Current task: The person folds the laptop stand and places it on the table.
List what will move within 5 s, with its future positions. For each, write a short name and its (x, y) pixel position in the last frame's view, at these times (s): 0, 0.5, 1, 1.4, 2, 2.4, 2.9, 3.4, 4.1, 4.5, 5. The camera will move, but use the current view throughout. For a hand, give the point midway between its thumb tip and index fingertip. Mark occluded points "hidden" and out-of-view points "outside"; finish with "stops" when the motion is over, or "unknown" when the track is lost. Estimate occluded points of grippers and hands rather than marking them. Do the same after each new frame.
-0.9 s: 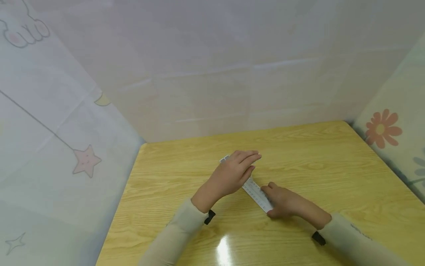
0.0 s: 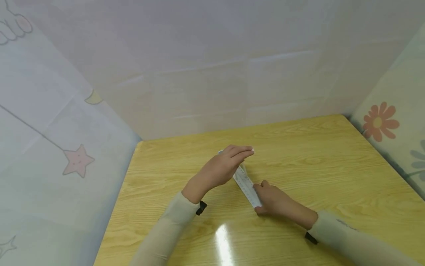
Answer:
left hand: (242, 157) (236, 154) (235, 153) (234, 153) (233, 153) (231, 152) (217, 155) (205, 157) (195, 154) (195, 152) (201, 156)
right hand: (250, 199) (243, 199) (239, 198) (238, 199) (236, 198) (236, 198) (244, 185) (253, 174) (262, 160) (260, 156) (258, 154)

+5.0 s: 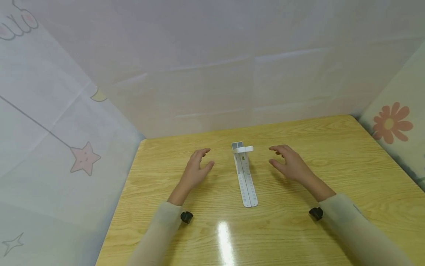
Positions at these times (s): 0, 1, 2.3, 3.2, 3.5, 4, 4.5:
left hand: (207, 156) (222, 160) (232, 163) (233, 163) stops
right hand: (264, 154) (257, 154) (245, 159) (242, 163) (242, 163) (241, 160) (241, 158)

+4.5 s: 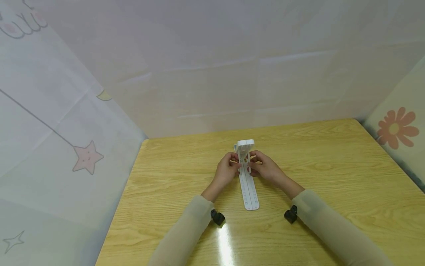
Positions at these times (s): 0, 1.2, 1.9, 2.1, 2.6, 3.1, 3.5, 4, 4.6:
left hand: (235, 162) (233, 157) (233, 154) (232, 153) (232, 152) (233, 151) (233, 150) (233, 151) (232, 154)
right hand: (243, 160) (243, 158) (243, 156) (243, 156) (243, 153) (241, 151) (240, 149) (240, 150) (240, 153)

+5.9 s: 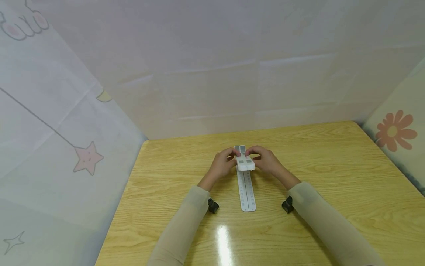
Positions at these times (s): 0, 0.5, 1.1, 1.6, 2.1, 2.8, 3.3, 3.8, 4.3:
left hand: (234, 158) (234, 160) (233, 162) (234, 164) (234, 165) (233, 166) (234, 167) stops
right hand: (242, 158) (241, 160) (242, 162) (242, 163) (242, 164) (242, 165) (242, 165) (242, 166) (242, 169)

